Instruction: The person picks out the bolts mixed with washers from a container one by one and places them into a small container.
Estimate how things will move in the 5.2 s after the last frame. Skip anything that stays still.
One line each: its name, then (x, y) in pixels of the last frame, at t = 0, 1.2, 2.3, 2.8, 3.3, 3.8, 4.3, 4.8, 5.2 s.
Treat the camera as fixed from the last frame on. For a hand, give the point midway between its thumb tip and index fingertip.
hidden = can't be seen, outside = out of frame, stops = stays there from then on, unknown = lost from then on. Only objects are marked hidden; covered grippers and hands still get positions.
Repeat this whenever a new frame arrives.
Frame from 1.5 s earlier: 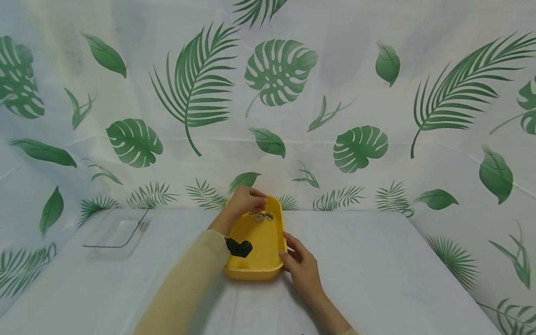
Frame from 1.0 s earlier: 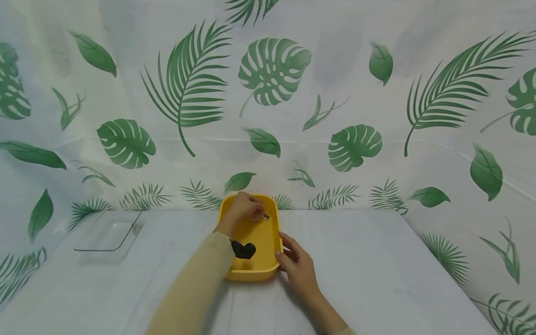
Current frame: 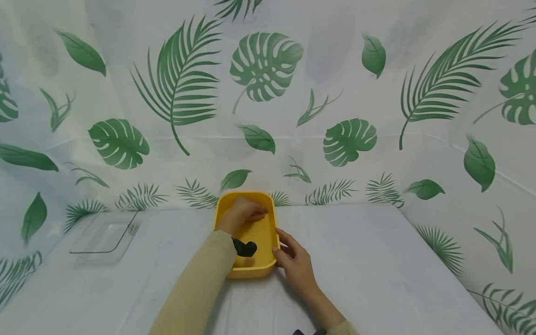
small metal bolt: hidden hidden (261, 207) (243, 207) (216, 201) (184, 202) (153, 203) (124, 203) (120, 211)
left hand: (272, 208) (275, 210) (270, 208) (253, 207) (227, 202) (196, 200) (166, 201) (139, 201) (134, 211)

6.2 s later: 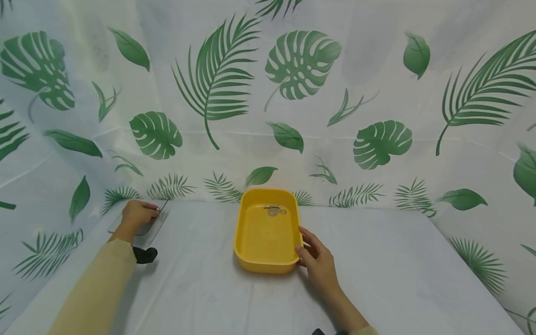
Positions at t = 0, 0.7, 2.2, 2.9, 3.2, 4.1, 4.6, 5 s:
left hand: (167, 212) (167, 213) (196, 192) (249, 193) (265, 194) (281, 201) (281, 206) (279, 210)

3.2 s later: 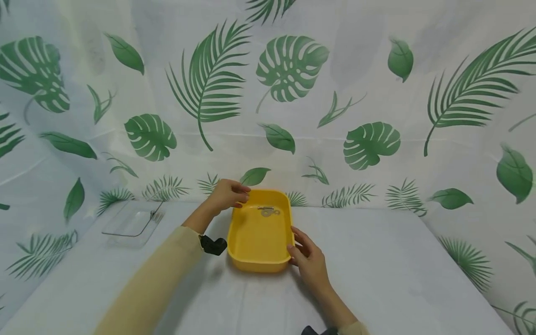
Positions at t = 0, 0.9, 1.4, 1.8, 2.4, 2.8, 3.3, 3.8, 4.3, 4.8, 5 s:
small metal bolt: (262, 208) (262, 208) (262, 208) (262, 208) (267, 209) (269, 208) (271, 205) (261, 205) (223, 203) (192, 205) (182, 204)
left hand: (258, 194) (274, 202) (274, 207) (272, 210) (274, 208) (276, 209) (281, 204) (270, 202) (235, 202) (203, 204) (193, 202)

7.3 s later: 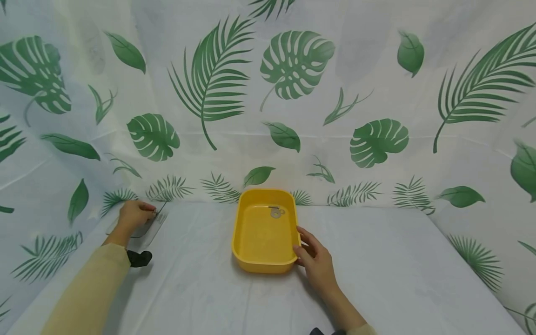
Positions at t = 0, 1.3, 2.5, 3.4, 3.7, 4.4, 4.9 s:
left hand: (164, 212) (166, 205) (257, 185) (285, 204) (284, 206) (282, 207) (285, 210)

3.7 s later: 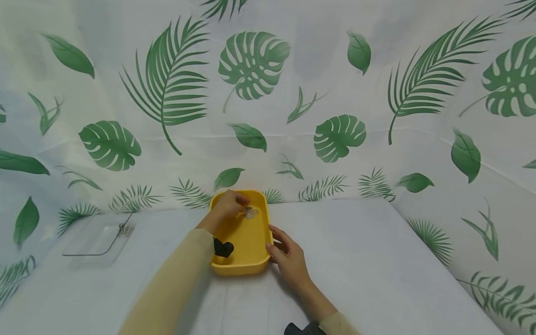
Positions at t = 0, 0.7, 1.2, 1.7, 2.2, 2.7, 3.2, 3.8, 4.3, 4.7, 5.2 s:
small metal bolt: (248, 208) (248, 208) (249, 210) (249, 210) (249, 206) (248, 208) (248, 204) (250, 208) (242, 206) (226, 203) (196, 202)
left hand: (256, 206) (255, 207) (257, 210) (256, 210) (259, 208) (257, 208) (258, 205) (260, 209) (252, 206) (238, 204) (208, 201)

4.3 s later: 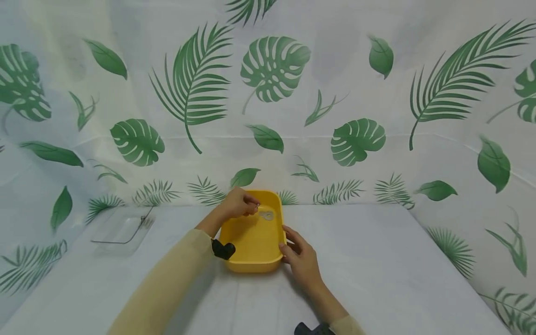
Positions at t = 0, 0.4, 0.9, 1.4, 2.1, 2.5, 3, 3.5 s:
small metal bolt: (257, 206) (242, 202) (214, 200) (170, 195) (139, 213) (137, 218) stops
left hand: (267, 206) (253, 203) (224, 199) (182, 195) (150, 210) (148, 219) (149, 220) unknown

